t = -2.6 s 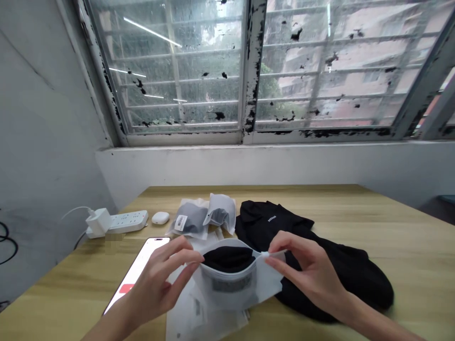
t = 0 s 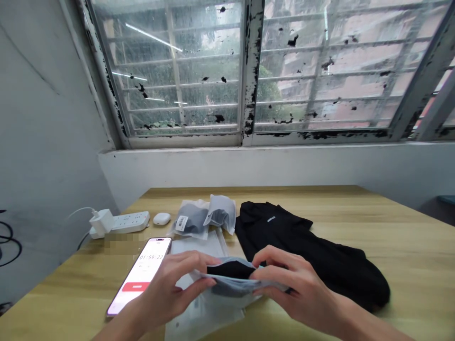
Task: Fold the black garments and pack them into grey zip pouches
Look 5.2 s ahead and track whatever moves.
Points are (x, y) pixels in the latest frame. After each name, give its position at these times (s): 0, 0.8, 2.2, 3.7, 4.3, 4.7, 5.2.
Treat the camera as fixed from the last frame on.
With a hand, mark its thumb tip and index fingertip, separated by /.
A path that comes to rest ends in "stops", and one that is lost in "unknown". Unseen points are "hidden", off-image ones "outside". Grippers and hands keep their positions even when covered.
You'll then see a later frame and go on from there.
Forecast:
grey zip pouch with folded black garment: (233, 282) (227, 277) (233, 281) (229, 280) (234, 279) (245, 260) (252, 233)
left hand: (210, 274)/(210, 282) (206, 262)/(204, 261) (220, 268)/(221, 269) (201, 245)/(204, 257) (187, 248)/(194, 253) (178, 255)/(172, 275) (189, 262)/(168, 298)
right hand: (257, 280)/(252, 288) (257, 257)/(257, 268) (258, 266)/(244, 271) (262, 269)/(257, 280) (259, 272)/(252, 271) (260, 241)/(264, 257) (273, 228)/(279, 241)

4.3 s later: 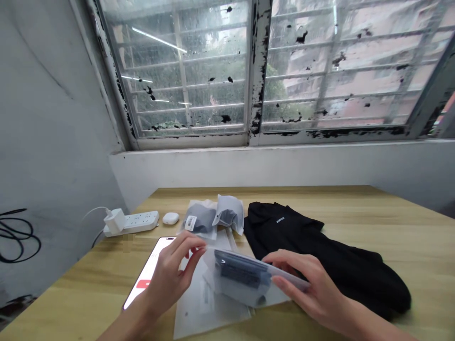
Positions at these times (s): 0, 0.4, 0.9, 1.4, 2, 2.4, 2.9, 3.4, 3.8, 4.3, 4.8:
grey zip pouch with folded black garment: (245, 278) (256, 260) (261, 233) (270, 228) (216, 204) (210, 209) stops
black balaclava with white logo: (323, 256) (323, 256) (323, 256) (323, 256) (323, 256) (323, 256) (323, 256) (323, 256) (320, 257) (317, 271) (318, 271)
left hand: (199, 246)/(205, 252) (191, 253)/(186, 273) (201, 261)/(182, 294) (211, 278)/(195, 311) (209, 293)/(198, 313) (210, 290)/(197, 313) (212, 287)/(198, 311) (226, 301)/(228, 266) (224, 313)/(234, 272) (223, 314)/(233, 277) (224, 313)/(231, 278)
right hand: (272, 272)/(264, 271) (272, 241)/(275, 257) (285, 229)/(291, 241) (289, 220)/(296, 229) (223, 197)/(231, 205) (215, 203)/(218, 210) (241, 225)/(233, 210) (252, 232)/(243, 220) (277, 239)/(271, 242) (278, 237)/(291, 243) (295, 235)/(297, 244)

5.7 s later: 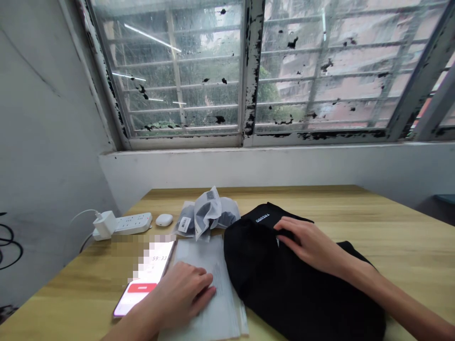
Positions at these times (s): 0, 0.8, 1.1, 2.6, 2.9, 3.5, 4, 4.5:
black balaclava with white logo: (295, 279) (291, 294) (288, 277) (264, 274) (267, 273) (263, 257) (260, 248) (260, 244)
left hand: (210, 284)/(200, 298) (206, 275)/(213, 278) (201, 265)/(217, 256) (202, 258)/(203, 260) (218, 293)/(210, 296) (199, 253)/(202, 262) (198, 249)/(201, 256) (199, 248)/(200, 255)
right hand: (280, 235)/(274, 240) (274, 255)/(291, 264) (283, 226)/(284, 236) (273, 246)/(283, 250) (308, 276)/(289, 270) (280, 253)/(280, 254) (300, 260)/(300, 253) (305, 227)/(303, 231)

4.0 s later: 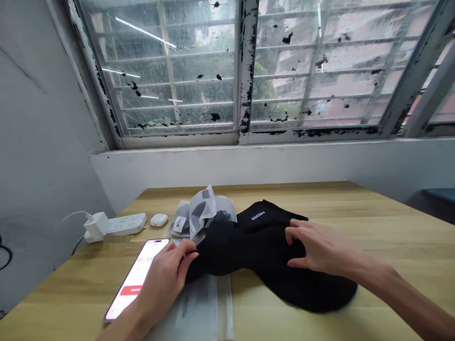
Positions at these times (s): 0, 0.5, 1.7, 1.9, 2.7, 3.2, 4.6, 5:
black balaclava with white logo: (252, 247) (249, 243) (247, 238) (250, 236) (276, 268) (257, 287) (263, 279) (255, 285)
left hand: (192, 250)/(195, 257) (192, 249)/(194, 255) (190, 247)/(194, 258) (187, 234)/(192, 243) (179, 194)/(176, 193) (185, 238)/(187, 241) (191, 264)/(186, 239) (207, 279)/(204, 269)
right hand: (295, 257)/(294, 250) (299, 225)/(297, 228) (293, 202)/(294, 213) (297, 198)/(299, 209) (307, 186)/(304, 197) (280, 226)/(279, 228) outside/(216, 278) (259, 340)/(263, 311)

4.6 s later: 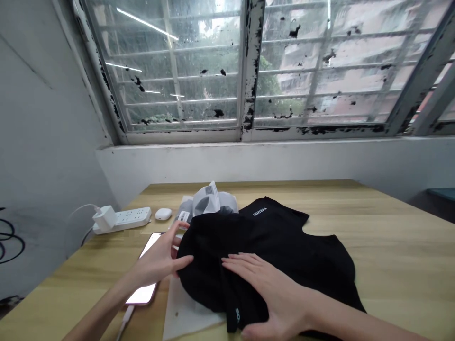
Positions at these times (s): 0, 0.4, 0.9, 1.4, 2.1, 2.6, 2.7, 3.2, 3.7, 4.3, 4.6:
black balaclava with white logo: (263, 270) (256, 276) (255, 272) (253, 270) (253, 267) (254, 276) (253, 277) (257, 280) (256, 281) (253, 296) (252, 297)
left hand: (195, 255)/(190, 232) (211, 269)/(207, 260) (228, 325)/(226, 309) (220, 289)/(208, 294) (180, 236)/(176, 228) (189, 257)/(185, 237) (189, 259)/(188, 242) (194, 240)/(195, 239) (194, 241)/(195, 244) (190, 245)/(193, 259) (182, 275)/(182, 279)
right hand: outside/(219, 269) (258, 324)/(263, 299) (256, 315)/(266, 311) (256, 315)/(276, 307) (247, 289)/(250, 296) (245, 296)/(237, 295) (244, 297)/(236, 296) (274, 221)/(263, 218) (274, 218)/(271, 218) (285, 246)/(293, 250) (291, 260)/(303, 263)

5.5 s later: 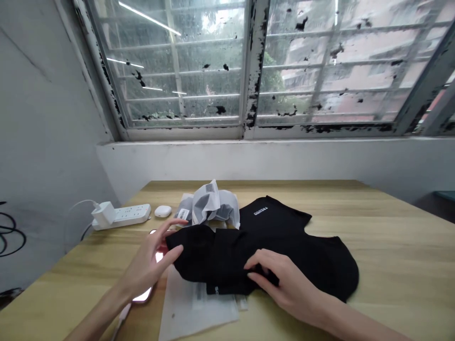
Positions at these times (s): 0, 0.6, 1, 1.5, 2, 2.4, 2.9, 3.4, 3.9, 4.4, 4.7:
black balaclava with white logo: (238, 260) (235, 260) (235, 259) (235, 261) (231, 260) (228, 255) (222, 265) (216, 260) (234, 274) (230, 272) (232, 270)
left hand: (180, 245)/(186, 223) (172, 245)/(180, 223) (187, 257)/(191, 235) (181, 265)/(194, 234) (186, 247)/(190, 237) (189, 234)/(184, 246) (193, 233)/(179, 239) (172, 223)/(162, 219) (232, 243)/(225, 242) (221, 251)/(221, 261) (220, 250)/(223, 249)
right hand: (250, 272)/(246, 276) (261, 238)/(260, 247) (259, 238)/(260, 248) (260, 239)/(259, 248) (252, 286)/(240, 265) (259, 262)/(245, 262) (252, 281)/(238, 273) (253, 265)/(247, 269) (260, 238)/(257, 249) (255, 282)/(235, 256) (258, 255)/(249, 252)

